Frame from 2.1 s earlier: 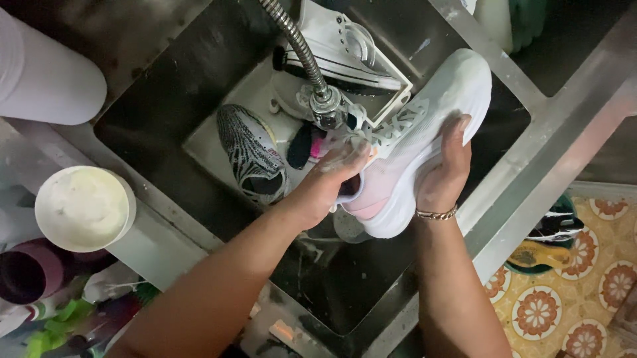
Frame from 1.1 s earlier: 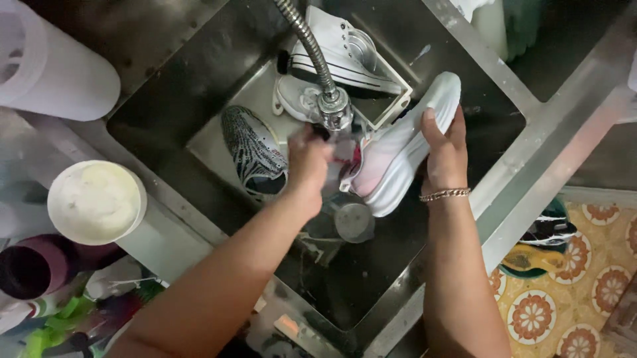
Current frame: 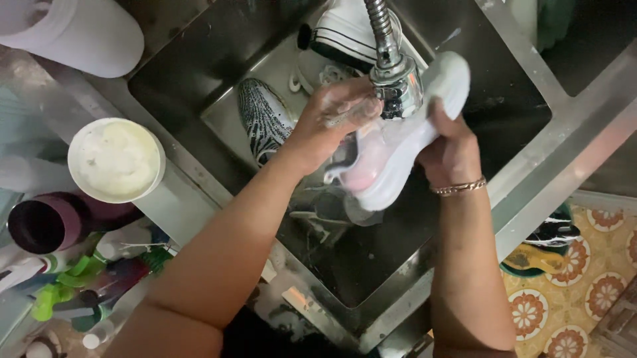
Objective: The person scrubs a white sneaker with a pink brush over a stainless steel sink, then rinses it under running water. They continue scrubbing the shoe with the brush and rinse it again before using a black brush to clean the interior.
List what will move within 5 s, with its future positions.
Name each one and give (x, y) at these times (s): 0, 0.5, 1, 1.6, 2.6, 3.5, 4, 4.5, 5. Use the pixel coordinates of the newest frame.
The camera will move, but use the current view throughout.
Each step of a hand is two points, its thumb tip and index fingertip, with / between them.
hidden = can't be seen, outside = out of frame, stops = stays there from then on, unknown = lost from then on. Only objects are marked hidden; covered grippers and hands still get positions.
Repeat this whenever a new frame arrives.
white and pink sneaker: (398, 139) (439, 121) (406, 139) (380, 175) (437, 155) (396, 152) (394, 136) (385, 120) (413, 112)
chrome flexible faucet sprayer: (396, 85) (394, 82) (398, 79) (398, 81) (388, 80) (387, 84) (398, 75) (384, 70) (357, 70)
left hand: (378, 108)/(388, 91) (382, 105)/(392, 85) (384, 105)/(395, 85) (382, 101)/(395, 80) (373, 96)/(388, 80) (373, 112)/(391, 94) (384, 105)/(392, 86) (356, 129)/(373, 66) (359, 112)/(343, 95)
right hand: (437, 101)/(422, 89) (497, 87)/(471, 74) (453, 101)/(424, 96) (412, 141)/(388, 125) (432, 131)/(404, 117) (438, 109)/(404, 93) (449, 85)/(409, 65) (419, 90)/(402, 73) (428, 113)/(453, 56)

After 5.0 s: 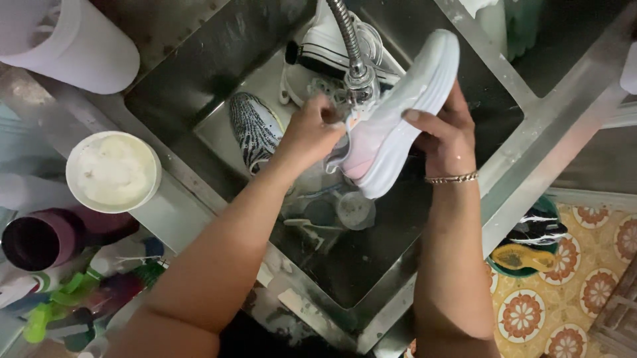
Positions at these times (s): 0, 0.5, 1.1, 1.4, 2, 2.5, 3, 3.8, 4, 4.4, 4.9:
white and pink sneaker: (398, 117) (419, 127) (435, 100) (437, 93) (439, 89) (436, 110) (332, 214) (284, 226) (306, 231) (337, 263) (332, 284)
pink scrub brush: (341, 143) (341, 143) (341, 143) (341, 143) (341, 143) (341, 143) (341, 143) (332, 107) (367, 123) (454, 206) (397, 235)
left hand: (349, 120)/(333, 105) (373, 120)/(394, 123) (354, 108)/(360, 109) (349, 92)/(346, 94) outside (277, 89)/(272, 83) (334, 273)/(331, 242) (282, 265)/(281, 231) (297, 266)/(298, 226) (326, 303)/(329, 249) (322, 324)/(324, 271)
right hand: (412, 118)/(431, 66) (446, 94)/(425, 91) (470, 81)/(465, 72) (474, 74)/(473, 58) (485, 68)/(463, 57) (486, 93)/(461, 68) (379, 175)/(341, 165) (325, 118)/(350, 94) (359, 132)/(385, 84) (464, 213)/(503, 191) (424, 252)/(429, 238)

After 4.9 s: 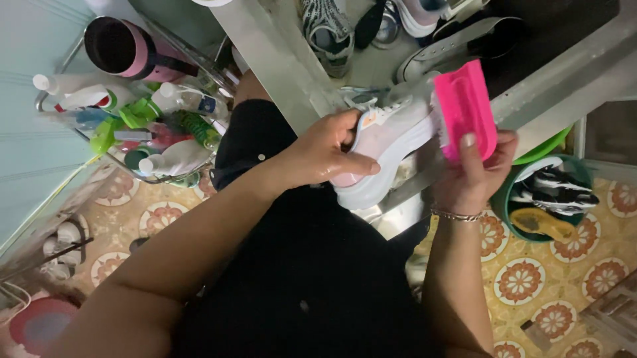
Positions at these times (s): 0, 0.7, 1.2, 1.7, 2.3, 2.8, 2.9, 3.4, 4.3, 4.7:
white and pink sneaker: (390, 139) (388, 135) (396, 124) (396, 136) (363, 112) (371, 108) (372, 106) (384, 131) (384, 133) (394, 121)
pink scrub brush: (465, 109) (423, 140) (408, 152) (418, 144) (432, 105) (440, 82) (462, 76) (409, 128) (423, 123) (395, 144)
left hand: (373, 170)/(382, 133) (376, 168)/(378, 148) (379, 165)/(387, 147) (379, 169)/(382, 156) (353, 159)/(355, 115) (353, 154)/(362, 115) (356, 153)/(367, 117) (369, 161)/(384, 132) (374, 164)/(386, 137) (375, 164)/(384, 136)
right hand: (483, 141)/(487, 136) (406, 153)/(433, 121) (395, 159)/(410, 134) (399, 155)/(412, 137) (413, 108)/(426, 98) (426, 103)/(449, 82) (443, 98)/(479, 70) (392, 138)/(407, 114) (396, 142)/(404, 123) (387, 151)/(394, 128)

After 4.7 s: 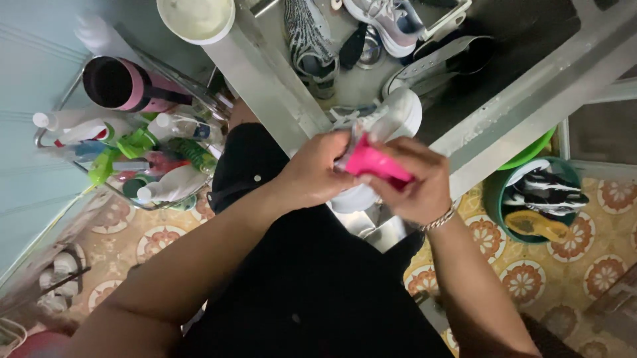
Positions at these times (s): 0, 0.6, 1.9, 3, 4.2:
white and pink sneaker: (376, 139) (366, 152) (372, 154) (374, 158) (386, 150)
pink scrub brush: (376, 162) (394, 144) (399, 147) (397, 149) (386, 178)
left hand: (362, 181)/(368, 153) (361, 182)/(368, 155) (364, 185)/(370, 160) (368, 186)/(379, 160) (367, 194)/(377, 161)
right hand: (372, 168)/(376, 146) (380, 158)/(386, 143) (384, 160)/(391, 146) (383, 170)/(387, 157) (384, 188)/(387, 167)

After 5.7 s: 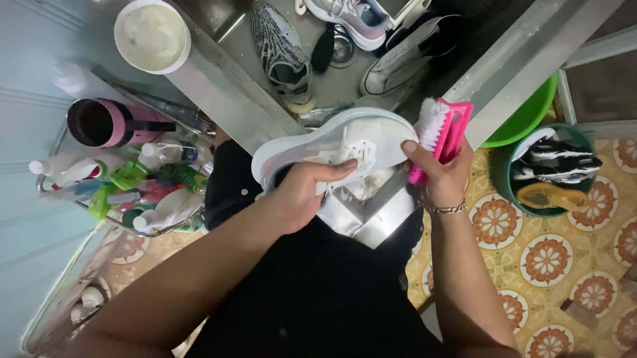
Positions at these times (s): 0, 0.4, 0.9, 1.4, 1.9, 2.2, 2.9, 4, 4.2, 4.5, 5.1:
white and pink sneaker: (338, 149) (332, 139) (326, 134) (267, 100) (306, 90) (345, 93) (288, 94) (339, 74) (348, 71) outside (298, 7)
pink scrub brush: (441, 134) (447, 141) (437, 126) (355, 93) (373, 85) (309, 67) (309, 67) hidden hidden hidden hidden
black brush: hidden hidden hidden hidden hidden hidden hidden hidden hidden (383, 111) (400, 87)
left hand: (348, 162)/(367, 163) (317, 138)/(344, 135) (300, 140)/(328, 134) (224, 88)/(257, 76) (337, 164)/(307, 152) (324, 160)/(319, 149) (267, 114)/(280, 90) outside outside outside outside
right hand: (409, 145)/(423, 131) (412, 148)/(448, 124) (414, 134)/(442, 124) (354, 112)/(362, 77) (367, 92)/(373, 78) (379, 94)/(370, 66) (331, 172)/(347, 141) (335, 58)/(338, 49) (362, 63)/(366, 53) (407, 103)/(391, 89) (426, 107)/(426, 90)

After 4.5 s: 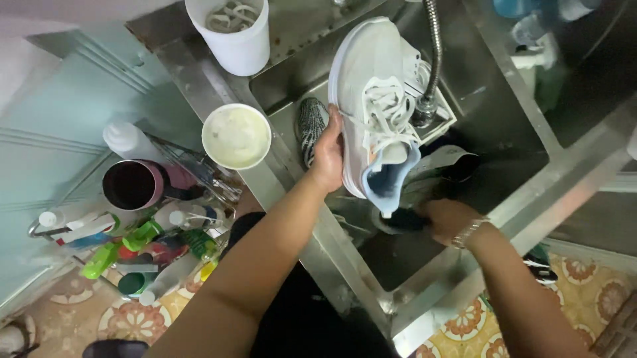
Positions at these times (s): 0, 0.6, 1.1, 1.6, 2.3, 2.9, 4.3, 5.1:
white and pink sneaker: (376, 114) (369, 148) (401, 185) (401, 187) (402, 182) (402, 188) (401, 187) (390, 159)
black brush: (403, 221) (432, 220) (410, 256) (407, 252) (402, 261) (410, 261) (401, 265) (392, 252)
left hand: (330, 106)/(373, 101) (333, 133)/(374, 129) (370, 163)/(399, 166) (374, 162)/(395, 159) (369, 159)/(383, 148) (373, 166)/(395, 160) (378, 162)/(395, 162) (367, 160)/(392, 157)
right hand: (427, 222)/(413, 203) (453, 247)/(454, 229) (426, 251)/(430, 238) (415, 251)/(417, 241) (411, 258)/(414, 249) (417, 255)/(421, 244) (411, 266)/(415, 253) (406, 276)/(405, 270)

